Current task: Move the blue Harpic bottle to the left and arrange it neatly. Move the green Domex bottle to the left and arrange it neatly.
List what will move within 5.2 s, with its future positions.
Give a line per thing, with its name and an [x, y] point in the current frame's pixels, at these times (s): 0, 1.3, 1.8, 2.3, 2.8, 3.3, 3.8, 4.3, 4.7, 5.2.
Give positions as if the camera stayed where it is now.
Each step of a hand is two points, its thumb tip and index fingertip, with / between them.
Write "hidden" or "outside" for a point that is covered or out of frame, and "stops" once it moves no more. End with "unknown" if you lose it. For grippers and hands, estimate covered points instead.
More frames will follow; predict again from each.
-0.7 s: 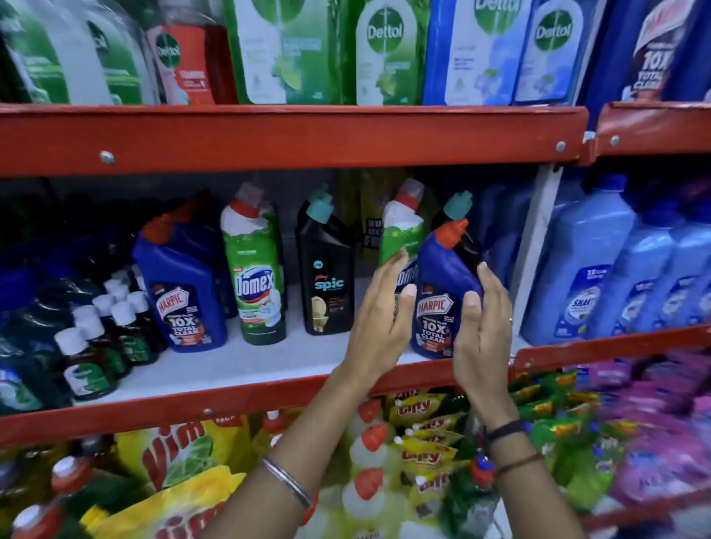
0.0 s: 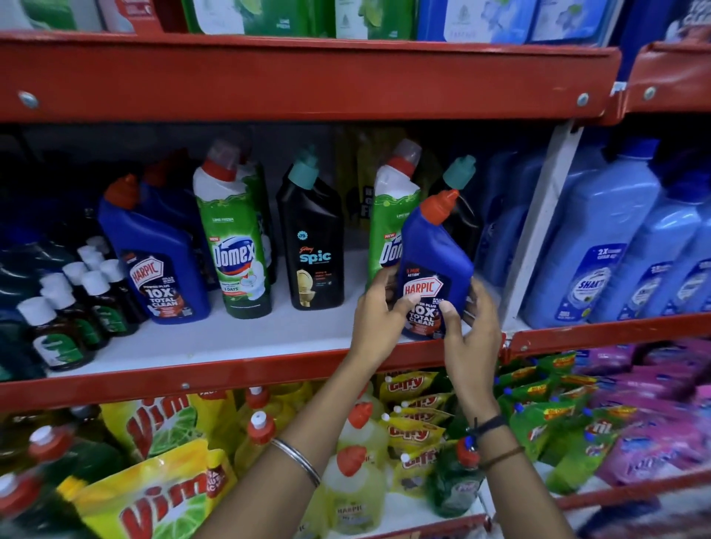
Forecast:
blue Harpic bottle: [433, 270] [134, 285] stops
green Domex bottle: [391, 222] [391, 222] [391, 222] [391, 222] [399, 234] [383, 237] [263, 254] [229, 258] [222, 257] [222, 257]
left hand: [413, 296]/[405, 270] [118, 311]/[98, 281] [136, 321]/[102, 284] [346, 292]/[347, 268] [381, 279]/[375, 254] [358, 282]/[351, 249] [243, 308]/[233, 267] [213, 310]/[195, 272] [227, 313]/[210, 267] [399, 280]/[398, 266]
right hand: [446, 298]/[464, 275] [153, 309]/[180, 278] [199, 312]/[210, 285] [405, 278]/[415, 260] [405, 281]/[417, 248] [380, 279]/[400, 256] [268, 300]/[286, 266] [237, 299]/[253, 265] [264, 295]/[277, 269] [448, 284]/[482, 259]

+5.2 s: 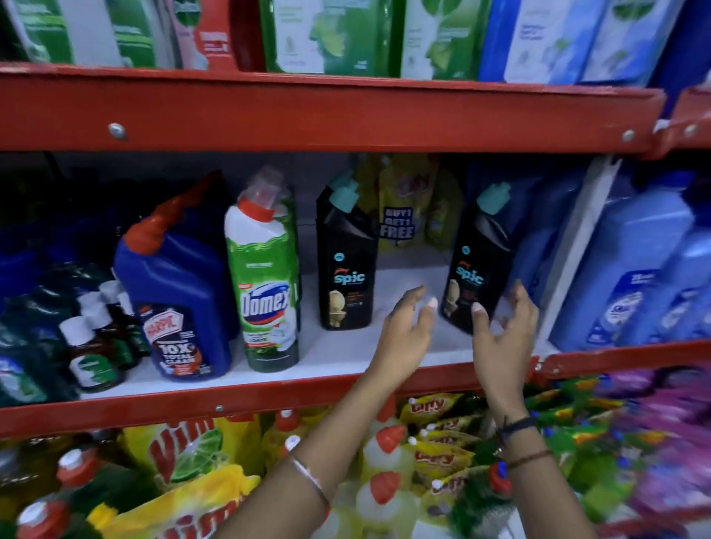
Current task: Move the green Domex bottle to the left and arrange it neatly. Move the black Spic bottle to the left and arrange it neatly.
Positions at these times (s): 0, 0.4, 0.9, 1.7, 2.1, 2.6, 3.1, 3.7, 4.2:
black Spic bottle: [478, 264] [479, 263] [452, 264] [349, 285] stops
left hand: [433, 301]/[429, 287] [455, 287]/[450, 268] [433, 295]/[422, 275] [336, 319]/[318, 288] [343, 314]/[310, 272] [316, 325]/[299, 286] [229, 325]/[228, 293] [170, 350]/[186, 305] [85, 337]/[108, 295]
right hand: [481, 305]/[514, 281] [474, 297]/[503, 275] [459, 300]/[478, 269] [359, 321]/[369, 286] [384, 308]/[373, 285] [388, 314]/[379, 293] [288, 327]/[283, 294] [260, 350]/[259, 312] [184, 339]/[214, 304]

